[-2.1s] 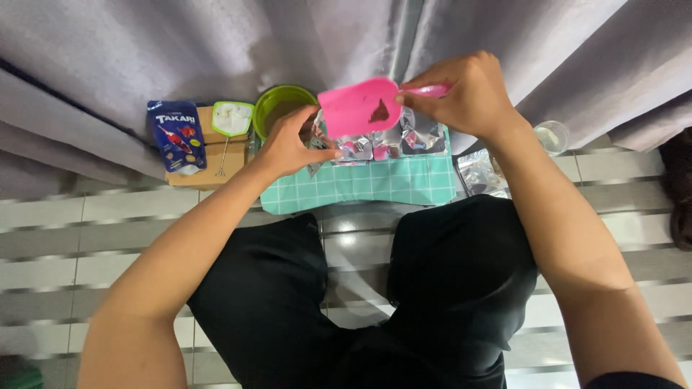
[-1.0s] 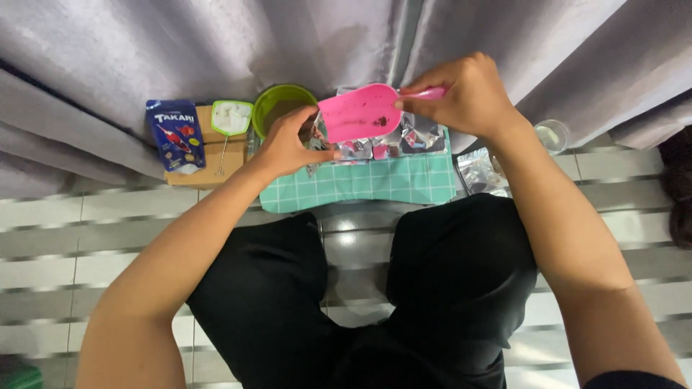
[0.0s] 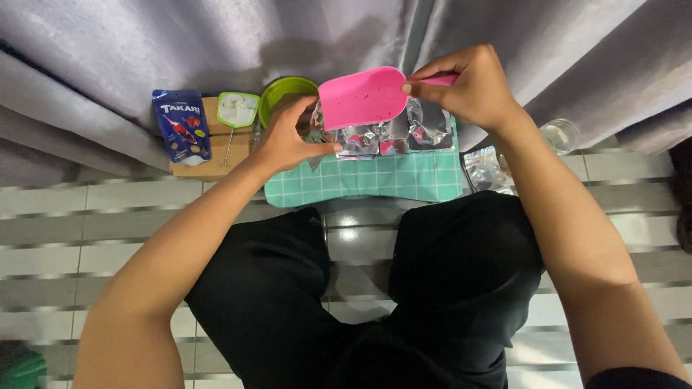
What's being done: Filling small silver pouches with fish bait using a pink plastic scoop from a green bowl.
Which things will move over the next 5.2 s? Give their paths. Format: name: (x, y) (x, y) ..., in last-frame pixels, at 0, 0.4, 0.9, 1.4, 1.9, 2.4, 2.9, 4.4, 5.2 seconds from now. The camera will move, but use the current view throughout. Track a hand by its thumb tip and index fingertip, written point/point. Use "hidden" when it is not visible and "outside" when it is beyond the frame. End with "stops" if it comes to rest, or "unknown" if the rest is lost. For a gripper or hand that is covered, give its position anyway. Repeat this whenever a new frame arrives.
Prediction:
pink plastic scoop: (369, 97) (368, 90) (370, 87) (347, 94) (339, 96) (350, 105) (340, 102) (362, 90) (363, 88)
left hand: (335, 151)/(330, 102) (334, 149)/(320, 99) (332, 151)/(312, 103) (341, 150)/(322, 101) (341, 149)/(321, 100) (340, 152)/(318, 102) (340, 152)/(317, 103) (337, 152)/(312, 107) (334, 153)/(310, 107)
right hand: (410, 89)/(413, 75) (414, 80)/(413, 72) (397, 77)/(397, 68) (356, 89)/(367, 87) (349, 92)/(353, 86) (362, 93)/(365, 86) (355, 103)/(365, 107) (401, 104)/(393, 96) (405, 99)/(397, 92)

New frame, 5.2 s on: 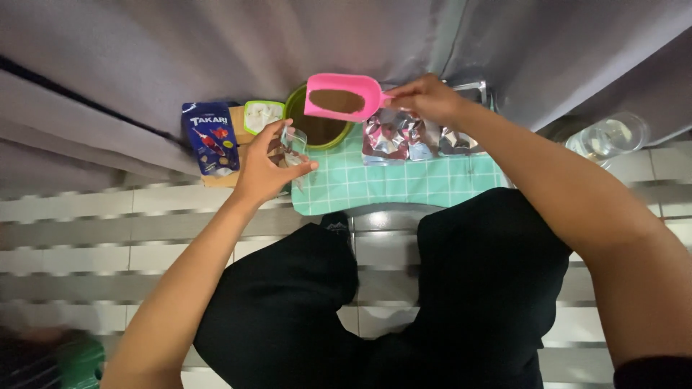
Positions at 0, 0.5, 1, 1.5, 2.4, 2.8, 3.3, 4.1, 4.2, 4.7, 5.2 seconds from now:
pink plastic scoop: (347, 97) (355, 73) (380, 79) (388, 93) (390, 101) stops
small silver pouch: (294, 151) (303, 143) (329, 138) (330, 134) (337, 135) stops
left hand: (316, 166)/(292, 121) (321, 164)/(301, 115) (346, 156)/(338, 106) (349, 161)/(340, 107) (356, 160)/(341, 108) stops
right hand: (390, 106)/(384, 99) (408, 76)/(416, 96) (433, 73)/(435, 66) (442, 82)/(444, 67) (439, 89)/(437, 80) (438, 88)/(436, 80) (434, 92)/(436, 84) (431, 90)/(437, 82) (426, 93)/(436, 85) (430, 93)/(438, 86) (434, 92)/(438, 83)

